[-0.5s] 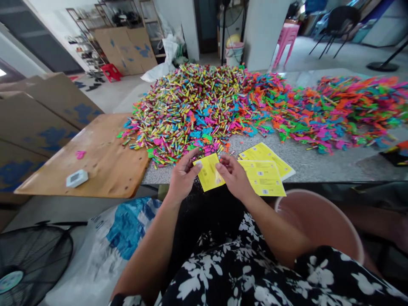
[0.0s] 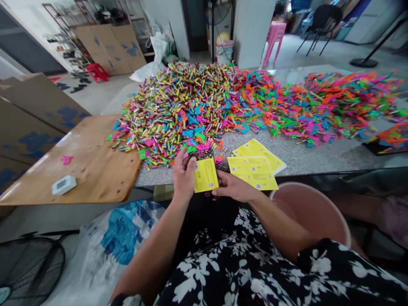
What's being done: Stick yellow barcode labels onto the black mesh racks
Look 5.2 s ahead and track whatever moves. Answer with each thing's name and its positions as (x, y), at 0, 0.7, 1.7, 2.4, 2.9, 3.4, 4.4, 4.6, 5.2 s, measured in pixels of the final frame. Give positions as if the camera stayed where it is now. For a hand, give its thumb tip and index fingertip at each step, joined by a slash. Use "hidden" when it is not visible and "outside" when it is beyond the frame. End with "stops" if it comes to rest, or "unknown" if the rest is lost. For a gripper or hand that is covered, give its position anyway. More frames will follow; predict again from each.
yellow label sheet with pale backing: (253, 173) (253, 173) (241, 173) (237, 179) (243, 192) (242, 182) (238, 150) stops
black mesh rack: (217, 168) (292, 209) hidden hidden hidden hidden hidden hidden hidden
yellow barcode label: hidden hidden hidden hidden hidden (254, 162) (209, 191) (206, 188) (189, 193)
black mesh rack: hidden hidden hidden hidden hidden hidden hidden (191, 194) (199, 213)
left hand: (195, 158)/(188, 147) (208, 189)/(203, 174) (239, 170)/(238, 166) (240, 168)/(229, 174) (248, 179)/(241, 180) (246, 174)/(243, 174) (196, 201)/(193, 190) (188, 192)/(186, 193) (181, 180)/(188, 180)
right hand: (212, 195)/(204, 178) (308, 204)/(307, 205) (264, 161)/(263, 154) (241, 182)/(239, 189) (246, 174)/(242, 171) (261, 160)/(257, 164) (223, 203)/(215, 199) (221, 201)/(213, 196) (207, 204)/(199, 201)

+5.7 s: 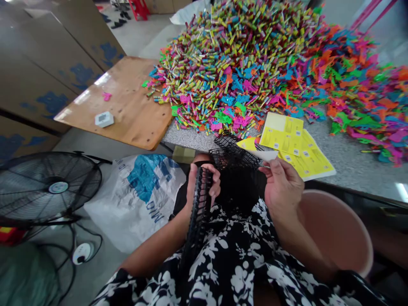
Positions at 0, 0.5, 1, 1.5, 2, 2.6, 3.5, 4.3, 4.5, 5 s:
yellow label sheet with pale backing: (282, 133) (282, 133) (282, 133) (282, 133) (282, 133) (282, 133) (282, 133) (291, 124) (294, 124) (292, 131)
yellow barcode label: (256, 148) (238, 154) (216, 152) (211, 153) (208, 160) (205, 163) (314, 177) hidden hidden hidden
black mesh rack: (198, 212) (179, 210) (210, 175) (206, 173) (205, 177) (202, 176) (319, 185) (338, 198) (343, 201) (358, 211)
left hand: (195, 163)/(213, 171) (176, 171)/(188, 162) (195, 145)/(204, 134) (187, 136)/(203, 137) (187, 135)/(201, 136) (185, 133)/(199, 135) (235, 135)/(232, 134) (286, 126)/(282, 121) (295, 126)/(296, 122) (302, 128)/(294, 125)
right hand: (274, 162)/(272, 161) (257, 169)/(255, 167) (228, 171)/(223, 164) (224, 172)/(219, 165) (222, 178)/(215, 171) (211, 186)/(209, 175) (290, 202)/(311, 192) (281, 143)/(283, 140) (295, 135)/(298, 133) (307, 132)/(301, 130)

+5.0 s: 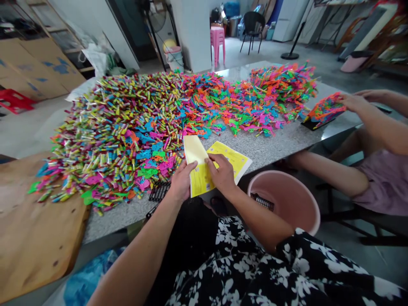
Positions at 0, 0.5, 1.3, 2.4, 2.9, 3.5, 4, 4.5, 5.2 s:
yellow barcode label: hidden hidden (235, 149) (172, 251) (171, 233) (177, 211) (169, 234) (157, 248) (161, 249)
black mesh rack: hidden hidden hidden (163, 258) (163, 244) (170, 255) (171, 250) (173, 243) (172, 248)
left hand: (199, 162)/(199, 158) (199, 163)/(198, 157) (183, 157)/(178, 154) (136, 255)/(142, 257) (152, 245)/(146, 241) (133, 277)/(141, 268) (125, 257)/(141, 240) (141, 251)/(140, 250) (142, 251)/(142, 250)
right hand: (208, 159)/(207, 157) (213, 161)/(212, 164) (242, 148)/(245, 151) (196, 261)/(181, 268) (193, 244)/(182, 247) (201, 218)/(197, 217) (192, 244)/(184, 246) (180, 259)/(169, 265) (181, 259)/(171, 265)

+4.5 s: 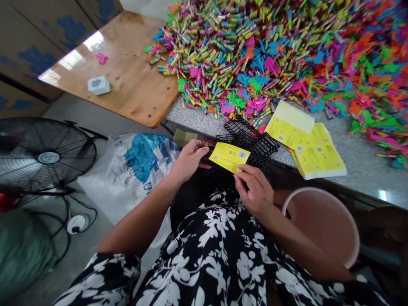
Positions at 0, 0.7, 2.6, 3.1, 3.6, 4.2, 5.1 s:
yellow label sheet with pale backing: (291, 126) (291, 126) (291, 126) (291, 126) (291, 126) (295, 116) (282, 139)
yellow barcode label: (229, 157) (228, 160) hidden (323, 206) (323, 220) (290, 206) (290, 206)
black mesh rack: (233, 165) (229, 168) hidden (369, 218) (363, 230) outside outside
left hand: (210, 149)/(207, 148) (210, 150)/(209, 149) (232, 150)/(226, 148) (304, 208)/(331, 192) (281, 198)/(291, 186) (280, 112)/(275, 110) (279, 121)/(277, 124)

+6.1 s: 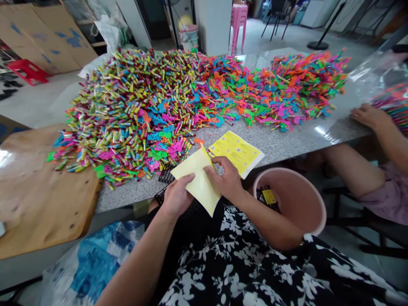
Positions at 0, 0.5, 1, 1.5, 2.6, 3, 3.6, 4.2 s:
yellow label sheet with pale backing: (198, 178) (203, 183) (203, 177) (203, 154) (236, 144) stops
yellow barcode label: hidden hidden (220, 156) (249, 147) (188, 234) (200, 230) (196, 241) (198, 238)
black mesh rack: hidden hidden hidden hidden (189, 243) (190, 244) (195, 251) (197, 247)
left hand: (195, 174)/(199, 164) (201, 176)/(203, 166) (194, 174)/(196, 166) (184, 154)/(178, 142) (192, 244)/(185, 227) (180, 240)/(180, 233) (188, 246)/(187, 257) (190, 242)/(190, 251)
right hand: (208, 167)/(212, 163) (209, 169)/(210, 168) (225, 155)/(225, 160) (255, 150)/(258, 157) (203, 220)/(198, 224) (206, 223)/(207, 222) (205, 233)/(203, 238) (204, 230)/(204, 232)

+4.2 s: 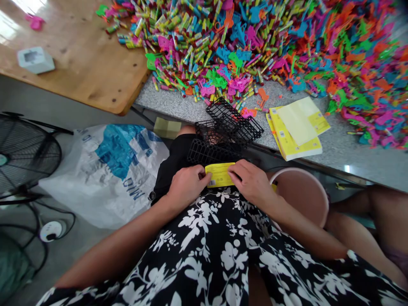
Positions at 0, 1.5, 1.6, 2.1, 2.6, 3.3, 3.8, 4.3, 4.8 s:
yellow label sheet with pale backing: (303, 121) (303, 121) (303, 121) (303, 121) (311, 109) (261, 139) (262, 156) (213, 145) (146, 143)
yellow barcode label: (220, 175) (245, 175) (270, 178) (297, 188) (297, 188) hidden hidden hidden hidden
black mesh rack: (220, 181) (247, 172) (277, 180) (305, 195) (305, 195) hidden hidden hidden hidden
yellow barcode label: hidden hidden hidden hidden hidden (268, 114) (266, 128) (284, 122) (244, 152)
left hand: (209, 174)/(204, 180) (213, 165)/(211, 152) (212, 164)/(211, 153) (215, 153)/(214, 149) (227, 136)/(226, 130) (257, 130)/(252, 133) (260, 143)/(256, 146) (193, 126)/(193, 125) (138, 136)/(131, 134)
right hand: (231, 173)/(228, 174) (277, 161)/(276, 170) (306, 167)/(299, 176) (325, 139)/(320, 147) (330, 111)/(325, 116) (265, 128)/(266, 118) (268, 132)/(258, 125) (310, 119)/(301, 136) (257, 160)/(249, 159)

